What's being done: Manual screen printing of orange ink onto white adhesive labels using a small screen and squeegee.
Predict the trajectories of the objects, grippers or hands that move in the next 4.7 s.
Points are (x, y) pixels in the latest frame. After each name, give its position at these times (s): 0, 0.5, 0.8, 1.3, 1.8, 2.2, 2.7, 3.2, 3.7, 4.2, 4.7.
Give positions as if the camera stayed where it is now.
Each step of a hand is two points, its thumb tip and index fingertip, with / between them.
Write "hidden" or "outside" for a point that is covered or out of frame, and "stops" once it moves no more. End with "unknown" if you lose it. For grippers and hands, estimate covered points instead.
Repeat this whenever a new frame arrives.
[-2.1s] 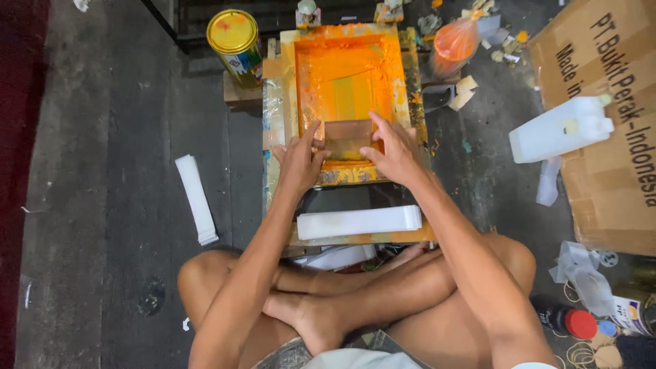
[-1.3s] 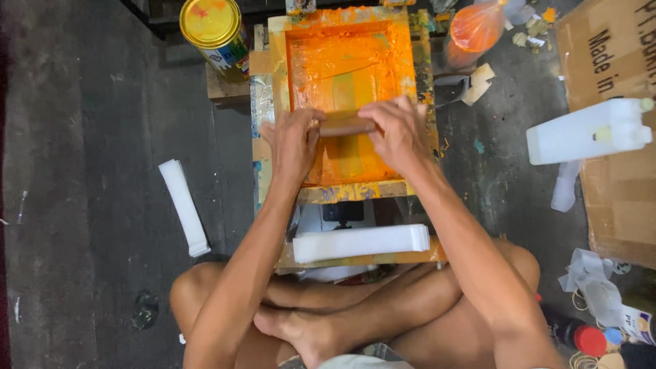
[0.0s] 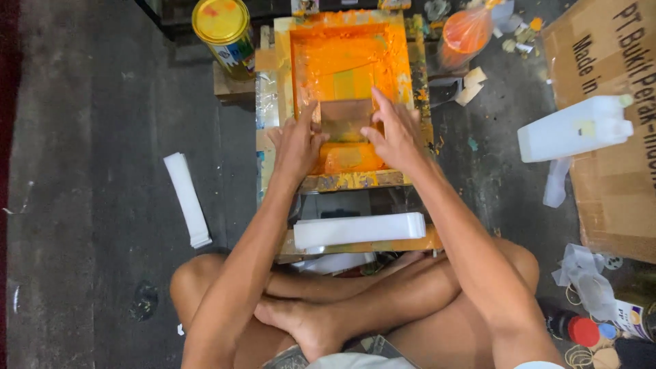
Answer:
wooden squeegee: (345, 116) (346, 91) (345, 129) (351, 158) (347, 142) (345, 97) (345, 114) (347, 159) (383, 133) (401, 134) (390, 88)
left hand: (325, 137)/(314, 105) (315, 88)/(320, 74) (316, 131)/(321, 121) (327, 178)/(324, 167) (324, 161)/(320, 141) (318, 111)/(316, 84) (315, 117)/(322, 101) (327, 175)/(325, 164) (335, 175)/(299, 145) (314, 168)/(290, 147) (297, 198)/(277, 169)
right hand: (363, 129)/(373, 87) (366, 85)/(359, 71) (368, 123)/(360, 120) (369, 175)/(373, 156) (362, 158)/(371, 119) (360, 105)/(370, 58) (365, 108)/(354, 102) (367, 172)/(361, 155) (389, 160)/(402, 154) (402, 160)/(423, 133) (410, 196)/(414, 185)

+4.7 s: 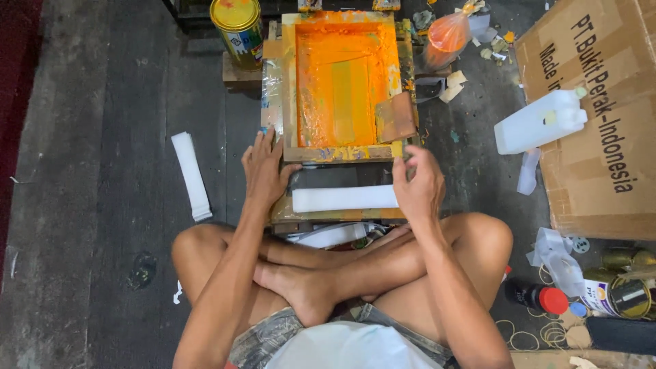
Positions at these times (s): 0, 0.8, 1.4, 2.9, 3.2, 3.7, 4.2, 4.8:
wooden printing screen with orange ink: (341, 87) (352, 47) (350, 75) (341, 74) stops
thin stack of white label strips: (191, 176) (191, 176) (191, 176) (198, 166) (202, 164) (203, 155) stops
single translucent white label strip: hidden (346, 128) (359, 167) (195, 161) hidden hidden hidden hidden
left hand: (299, 165)/(282, 139) (292, 84)/(268, 63) (302, 143)/(285, 122) (171, 176)/(177, 172) (181, 167)/(184, 166) (215, 165)/(189, 164) (217, 170)/(197, 164) (217, 176)/(199, 168)
right hand: (401, 159)/(405, 149) (354, 168)/(351, 165) (428, 162)/(424, 163) (207, 164)/(207, 162) (212, 167)/(211, 166) (214, 138)/(209, 137) (202, 123)/(179, 114) (195, 129)/(177, 122)

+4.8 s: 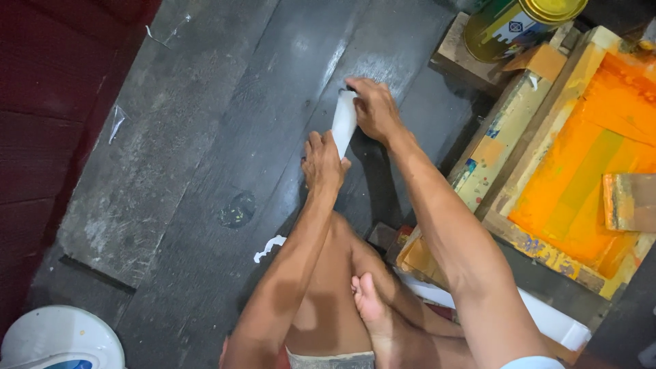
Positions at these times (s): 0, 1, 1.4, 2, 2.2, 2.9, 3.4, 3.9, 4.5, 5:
thin stack of white label strips: (341, 130) (327, 140) (327, 139) (322, 140) (324, 138) (339, 162) stops
left hand: (344, 162)/(330, 142) (302, 153)/(295, 120) (274, 150)/(273, 121) (289, 158)/(289, 130) (292, 160)/(285, 124) (472, 299)/(486, 275) (486, 300)/(487, 292) (495, 297)/(503, 299) (526, 328)/(535, 333) (536, 355)/(538, 351)
right hand: (356, 99)/(342, 78) (360, 145)/(364, 109) (382, 132)/(381, 112) (377, 144)/(365, 125) (377, 145)/(365, 113) (532, 321)/(544, 306) (522, 325)/(536, 307) (514, 321)/(528, 300) (560, 359)/(551, 347) (569, 365)/(569, 352)

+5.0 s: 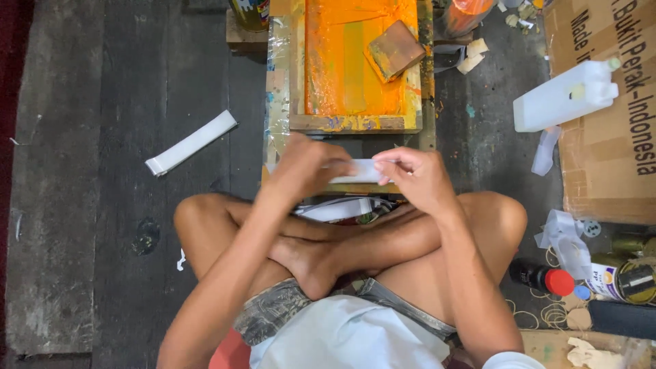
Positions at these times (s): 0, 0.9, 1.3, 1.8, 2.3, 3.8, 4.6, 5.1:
wooden printing screen with orange ink: (356, 53) (356, 53) (356, 53) (356, 53) (356, 53) (356, 53) (358, 26) (366, 4)
single translucent white label strip: (359, 168) (360, 153) (357, 148) (375, 162) (388, 146) (376, 153) (357, 117) (353, 97)
left hand: (347, 173)/(348, 169) (287, 157)/(298, 152) (277, 158)/(299, 149) (366, 170)/(368, 174) (323, 162)/(332, 161) (302, 140)/(289, 111) (293, 93)/(278, 76) (284, 47)/(272, 32)
right hand: (379, 167)/(374, 159) (423, 161)/(423, 155) (419, 156)/(422, 136) (402, 158)/(400, 150) (386, 153)/(391, 138) (408, 174)/(404, 169) (374, 150)/(367, 122) (348, 150)/(345, 141)

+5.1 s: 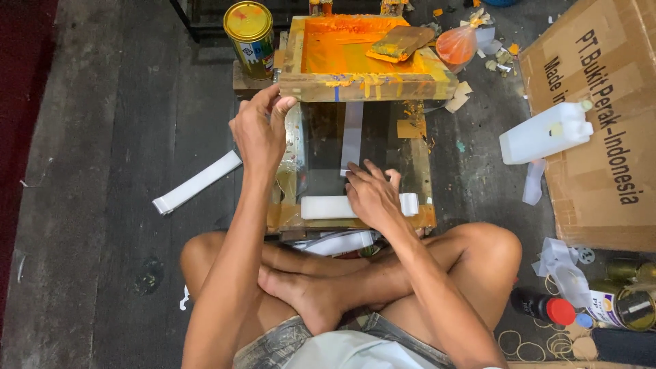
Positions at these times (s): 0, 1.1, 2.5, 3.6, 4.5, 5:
wooden printing screen with orange ink: (363, 58) (362, 59) (357, 94) (350, 95) stops
left hand: (292, 97)/(282, 84) (288, 94)/(280, 84) (302, 168)/(294, 153) (329, 211)/(332, 186) (293, 187)/(311, 168) (279, 173)/(297, 154)
right hand: (349, 184)/(346, 176) (354, 185)/(348, 179) (370, 202)/(360, 196) (385, 211)/(375, 188) (422, 179)/(397, 169) (431, 169)/(407, 160)

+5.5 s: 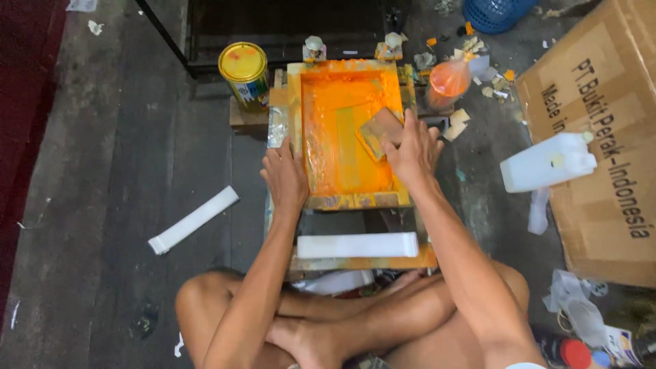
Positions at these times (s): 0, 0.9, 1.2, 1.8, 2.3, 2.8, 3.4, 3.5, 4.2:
wooden squeegee: (381, 132) (342, 132) (349, 185) (356, 179) (352, 108) (349, 152) (357, 197) (357, 196) (349, 142)
left hand: (300, 153)/(289, 139) (328, 143)/(330, 130) (332, 190)/(331, 178) (335, 189)/(326, 156) (331, 133)/(323, 95) (325, 164)/(334, 155) (336, 198)/(327, 174) (336, 197)/(327, 173) (331, 159)/(325, 126)
right hand: (385, 143)/(409, 112) (349, 143)/(345, 132) (353, 191)/(353, 174) (363, 187)/(371, 151) (361, 125)/(370, 88) (361, 152)/(354, 153) (364, 198)/(369, 177) (363, 199)/(369, 176) (364, 155)/(370, 119)

